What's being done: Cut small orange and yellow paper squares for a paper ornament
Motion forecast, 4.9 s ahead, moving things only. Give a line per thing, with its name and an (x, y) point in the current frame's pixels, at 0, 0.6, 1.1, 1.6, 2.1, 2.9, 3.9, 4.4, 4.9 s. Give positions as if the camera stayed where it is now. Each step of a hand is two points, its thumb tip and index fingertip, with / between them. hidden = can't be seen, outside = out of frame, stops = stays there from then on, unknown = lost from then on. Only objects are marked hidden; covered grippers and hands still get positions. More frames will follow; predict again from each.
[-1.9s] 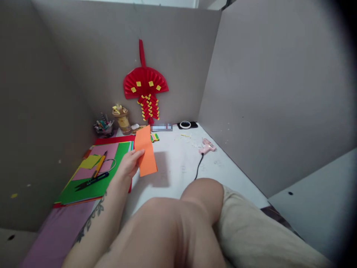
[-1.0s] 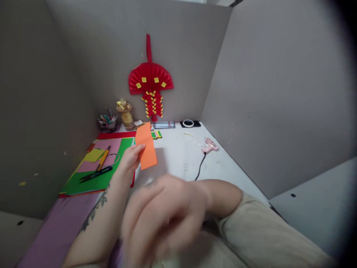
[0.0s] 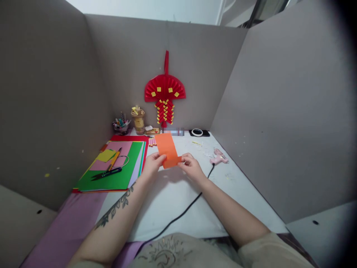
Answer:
orange paper: (167, 150) (174, 152) (174, 152) (177, 155) (176, 155) (173, 154) (174, 155) (177, 161) (179, 164)
left hand: (168, 156)/(168, 154) (173, 158)/(176, 157) (171, 158)/(172, 163) (172, 160)/(174, 163) (170, 159)/(171, 160) (169, 159)/(169, 161) (171, 161)/(172, 163) (172, 163)/(173, 166) (171, 165)/(173, 163)
right hand: (178, 163)/(178, 164) (181, 162)/(183, 164) (181, 161)/(183, 163) (183, 158)/(184, 161) (182, 158)/(184, 162) (182, 160)/(182, 161) (183, 158)/(185, 160) (181, 162)/(184, 163) (184, 165)/(181, 160)

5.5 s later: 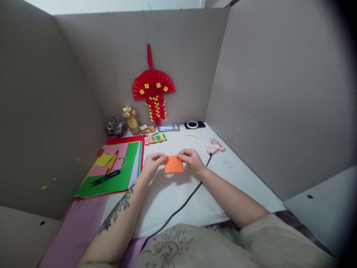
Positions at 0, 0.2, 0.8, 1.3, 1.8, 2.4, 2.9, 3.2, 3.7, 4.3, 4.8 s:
left hand: (166, 158)/(167, 158) (167, 161)/(167, 160) (168, 162)/(168, 159) (170, 161)/(170, 161) (167, 159)/(167, 163) (167, 160)/(167, 164) (168, 161)/(170, 161) (171, 162)/(171, 158) (171, 162)/(171, 161) (168, 162)/(170, 164) (169, 165)/(173, 166)
right hand: (179, 157)/(178, 158) (176, 160)/(176, 157) (174, 158)/(174, 156) (177, 157)/(176, 158) (176, 158)/(175, 160) (176, 155)/(176, 159) (177, 159)/(174, 156) (177, 156)/(176, 151) (178, 153)/(177, 152) (175, 161)/(171, 156) (174, 160)/(173, 162)

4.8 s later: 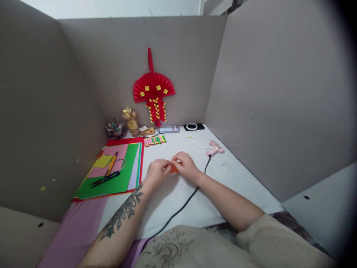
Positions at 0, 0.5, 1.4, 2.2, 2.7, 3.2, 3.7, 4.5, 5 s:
orange paper: (173, 168) (168, 160) (170, 161) (169, 165) (167, 163) (170, 159) (168, 163) (170, 161) (172, 158)
left hand: (169, 166)/(173, 167) (162, 159)/(165, 160) (165, 157)/(165, 159) (160, 157)/(161, 161) (159, 155)/(159, 159) (155, 155)/(155, 166) (163, 157)/(161, 159) (165, 158)/(165, 161) (166, 163)/(165, 160)
right hand: (174, 161)/(173, 164) (183, 152)/(181, 154) (177, 156)/(178, 159) (175, 160)/(176, 162) (174, 160)/(176, 162) (178, 156)/(179, 159) (177, 159)/(176, 162) (178, 157)/(179, 159) (180, 155)/(181, 157)

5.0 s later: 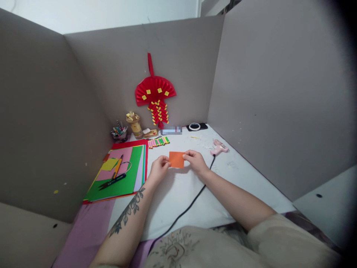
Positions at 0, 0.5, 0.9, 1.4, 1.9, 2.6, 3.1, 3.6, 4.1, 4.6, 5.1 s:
orange paper: (176, 159) (179, 156) (173, 163) (175, 159) (174, 160) (171, 160) (170, 159) (170, 161) (169, 158) (172, 160) (172, 160)
left hand: (170, 164)/(170, 162) (167, 163)/(168, 160) (171, 161)/(170, 162) (167, 160)/(169, 165) (171, 166)/(170, 169) (174, 167)/(175, 167) (172, 166)/(172, 167) (168, 168)/(170, 170) (166, 164)/(165, 168) (169, 167)/(170, 169) (168, 166)/(168, 170)
right hand: (184, 155)/(185, 158) (187, 153)/(188, 155) (177, 163)/(177, 164) (182, 156)/(182, 158) (181, 158)/(182, 160) (175, 166)/(174, 164) (177, 163)/(180, 166) (175, 165)/(179, 167) (174, 163)/(178, 166) (176, 164)/(176, 164) (175, 163)/(175, 164)

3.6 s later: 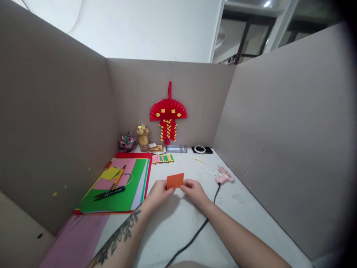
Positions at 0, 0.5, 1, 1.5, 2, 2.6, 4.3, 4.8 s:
orange paper: (175, 181) (175, 178) (178, 180) (178, 180) (178, 178) (177, 183) hidden (175, 190)
right hand: (180, 186)/(183, 190) (179, 184)/(183, 188) (181, 185)/(180, 186) (180, 184)/(180, 185) (181, 183)/(181, 184) (182, 183)/(184, 180) (137, 144)/(148, 138) (135, 149)/(139, 145)

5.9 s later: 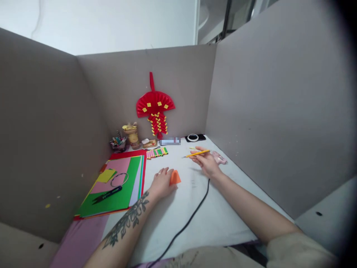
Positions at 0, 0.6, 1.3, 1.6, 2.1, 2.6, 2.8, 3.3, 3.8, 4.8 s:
orange paper: (175, 178) (173, 179) (168, 178) (168, 178) (170, 188) (170, 181) (171, 181) (172, 180) (171, 180) (168, 176)
yellow pencil and craft knife: (197, 153) (190, 162) (184, 167) (182, 179) (183, 178) (185, 180) (185, 180) (184, 178) stops
left hand: (175, 186)/(173, 172) (174, 185)/(171, 169) (165, 182)/(165, 171) (166, 180)/(164, 170) (163, 197)/(167, 197) (166, 181)/(164, 168) (168, 180)/(169, 170) (174, 187)/(175, 178) (172, 184)/(169, 179) (165, 185)/(174, 182)
right hand: (196, 158)/(197, 150) (197, 158)/(192, 158) (190, 172)/(183, 165) (189, 179)/(180, 177) (190, 179)/(181, 176) (189, 180)/(181, 178) (189, 180)/(181, 179) (189, 178)/(181, 177) (187, 177)/(180, 176) (187, 175)/(181, 175)

